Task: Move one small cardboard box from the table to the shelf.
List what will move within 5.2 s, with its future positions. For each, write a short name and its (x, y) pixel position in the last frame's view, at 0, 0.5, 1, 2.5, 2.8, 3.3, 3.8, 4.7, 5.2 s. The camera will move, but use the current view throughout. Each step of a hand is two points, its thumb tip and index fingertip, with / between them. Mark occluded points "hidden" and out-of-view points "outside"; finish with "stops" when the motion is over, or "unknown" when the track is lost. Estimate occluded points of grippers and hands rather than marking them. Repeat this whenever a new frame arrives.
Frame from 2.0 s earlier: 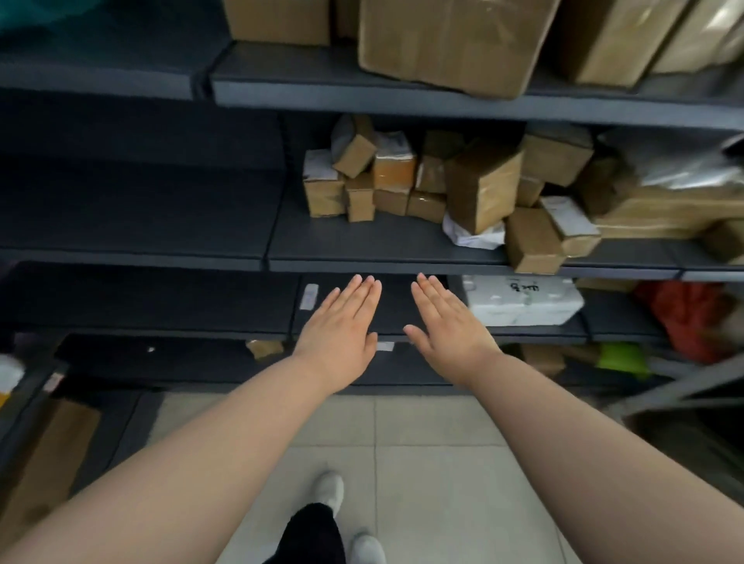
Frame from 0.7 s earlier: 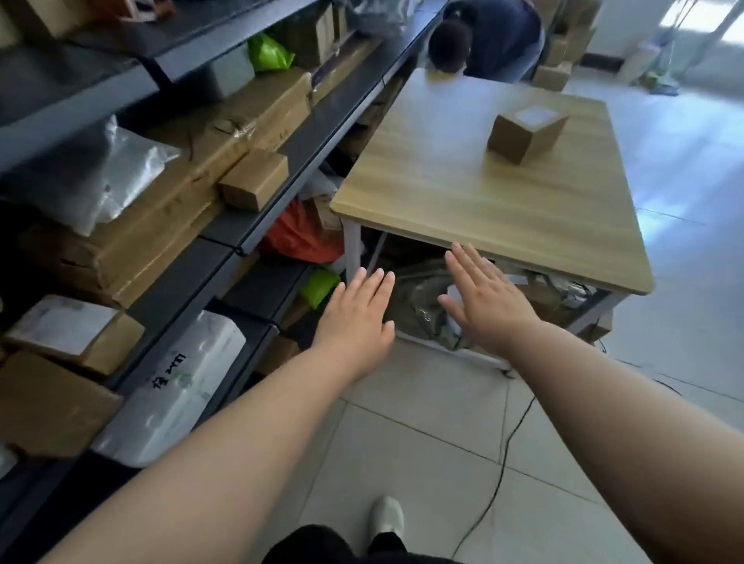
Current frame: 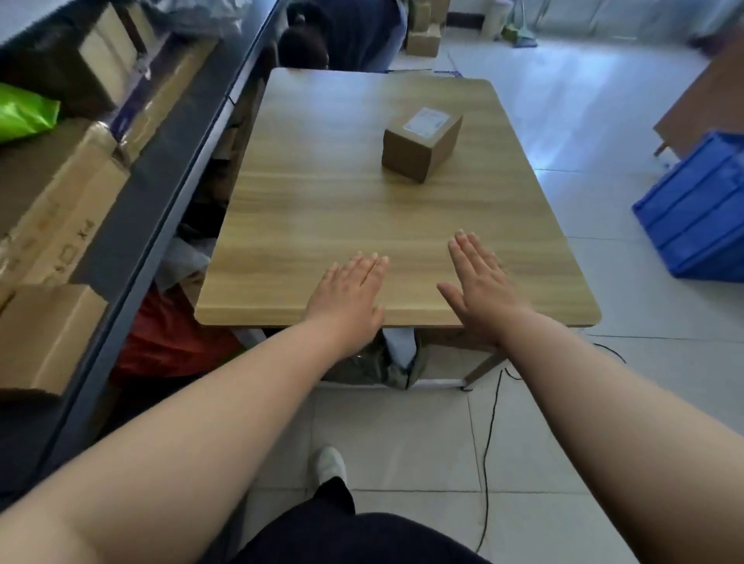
small brown cardboard box with white label marked 1-6: (422, 143) (422, 143) (422, 143) (410, 225) (407, 238) (396, 237) (290, 286) outside hidden
left hand: (383, 295)/(382, 246) (395, 230)/(396, 196) (411, 150)/(405, 125) (393, 247)/(392, 219) (377, 239)/(358, 222) (389, 251)/(374, 251) (292, 308)/(274, 323) unknown
right hand: (440, 277)/(453, 233) (450, 219)/(465, 191) (444, 146)/(451, 131) (423, 246)/(441, 227) (441, 246)/(464, 232) (422, 243)/(434, 230) (337, 297)/(329, 263) outside unknown

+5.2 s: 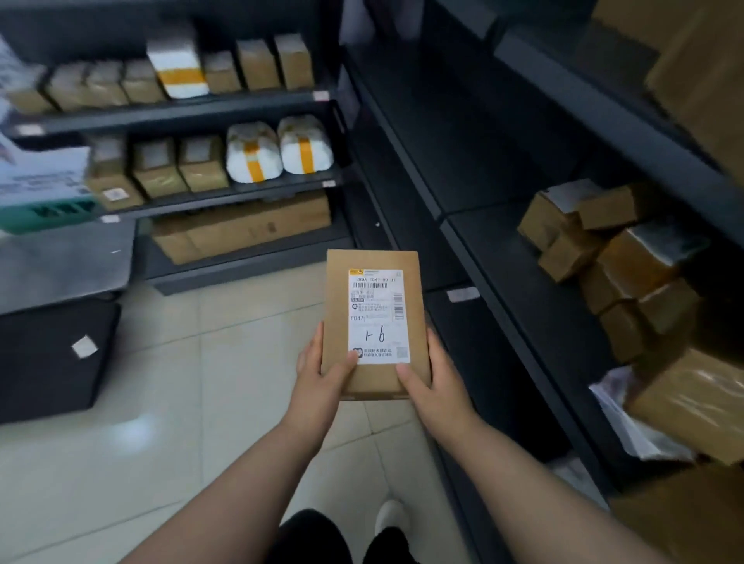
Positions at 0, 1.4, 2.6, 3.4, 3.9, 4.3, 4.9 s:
small brown cardboard box with white label marked 1-6: (374, 322) (182, 2) outside outside outside outside outside
left hand: (359, 349)/(334, 313) outside outside outside outside outside outside
right hand: (394, 364)/(415, 320) (194, 4)/outside outside outside outside outside outside

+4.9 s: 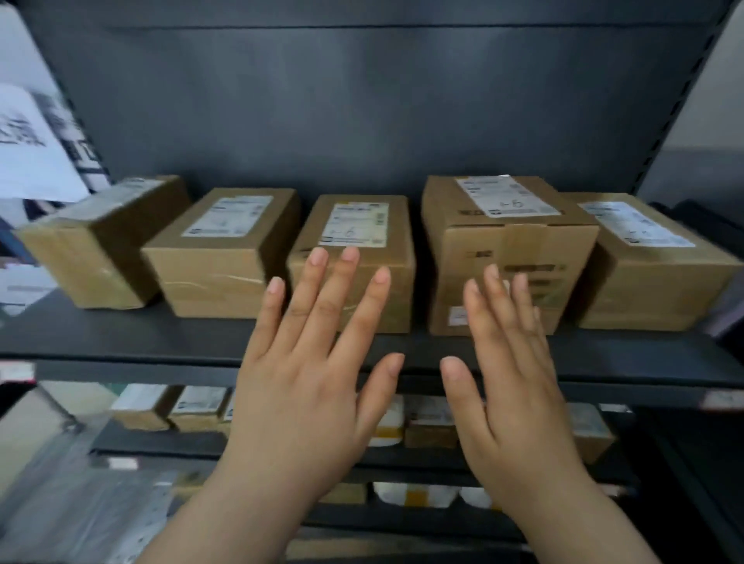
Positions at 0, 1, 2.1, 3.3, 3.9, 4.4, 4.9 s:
left hand: (390, 347)/(370, 266) (102, 289)/(98, 233) (84, 253)/(95, 213) (242, 258)/(258, 212) (318, 258)/(334, 226) (354, 281)/(370, 232) (405, 254)/(418, 202)
right hand: (447, 351)/(470, 272) (214, 277)/(236, 213) (119, 246)/(158, 204) (268, 237)/(308, 207) (414, 213)/(455, 170) (432, 230)/(459, 196) (516, 220)/(555, 182)

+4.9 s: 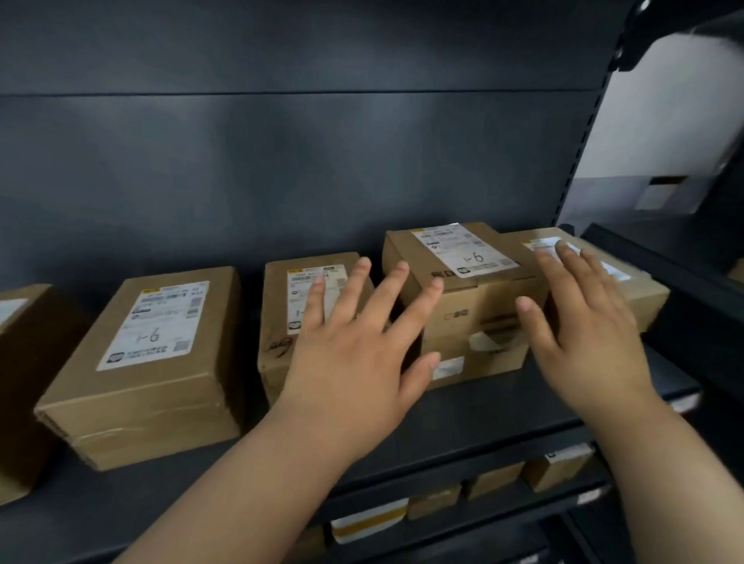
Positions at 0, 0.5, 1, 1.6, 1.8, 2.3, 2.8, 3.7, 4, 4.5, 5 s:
left hand: (432, 353)/(425, 287) (590, 322)/(557, 264) (530, 323)/(517, 260) (516, 411)/(486, 342) (462, 509)/(429, 422) outside outside outside outside/(113, 516) outside/(95, 517) outside/(166, 525)
right hand: (525, 295)/(541, 249) (601, 299)/(597, 257) (588, 298)/(574, 261) (544, 409)/(517, 342) (497, 520)/(463, 412) outside outside outside outside/(141, 543) outside/(124, 532) outside/(223, 529)

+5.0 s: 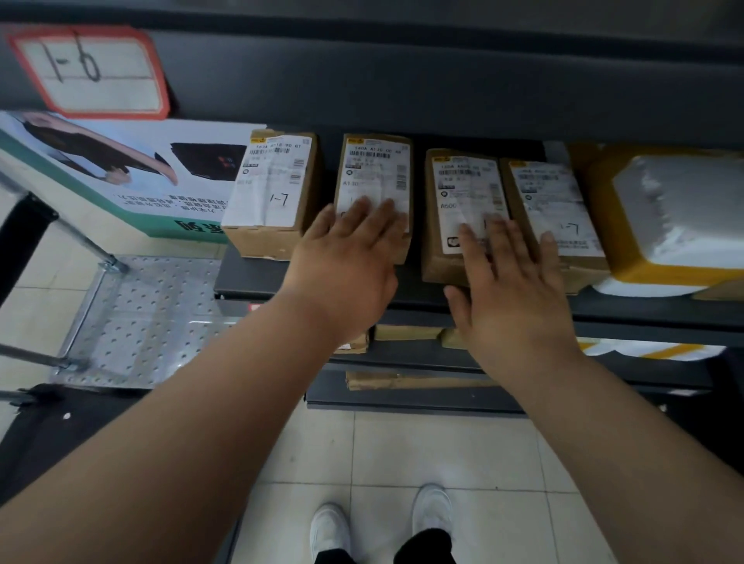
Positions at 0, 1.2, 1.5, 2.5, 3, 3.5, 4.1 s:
left hand: (398, 256)/(407, 195) (476, 275)/(484, 211) (514, 293)/(495, 237) (734, 293)/(702, 222) outside outside outside
right hand: (448, 275)/(467, 226) (511, 268)/(548, 199) (547, 310)/(595, 233) (720, 306)/outside outside outside outside

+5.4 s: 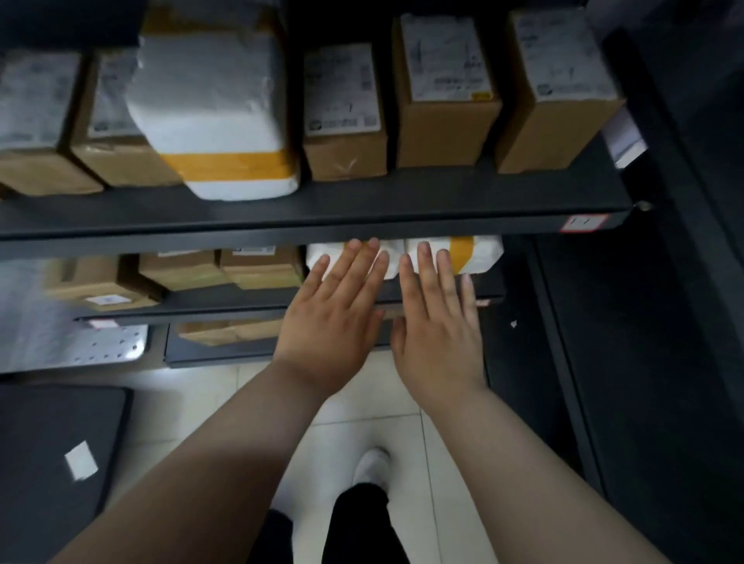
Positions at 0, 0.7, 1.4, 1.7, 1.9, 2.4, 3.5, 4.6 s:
left hand: (378, 305)/(375, 256) (93, 383)/(97, 336) (105, 306)/(83, 271) (102, 305)/(77, 270) (112, 311)/(95, 275) (198, 285)/(190, 251) (337, 279)/(327, 246) (383, 268)/(372, 239)
right hand: (399, 320)/(409, 257) (170, 364)/(173, 313) (174, 287)/(175, 250) (166, 293)/(170, 255) (166, 293)/(165, 259) (248, 286)/(246, 252) (372, 279)/(378, 245) (441, 266)/(451, 235)

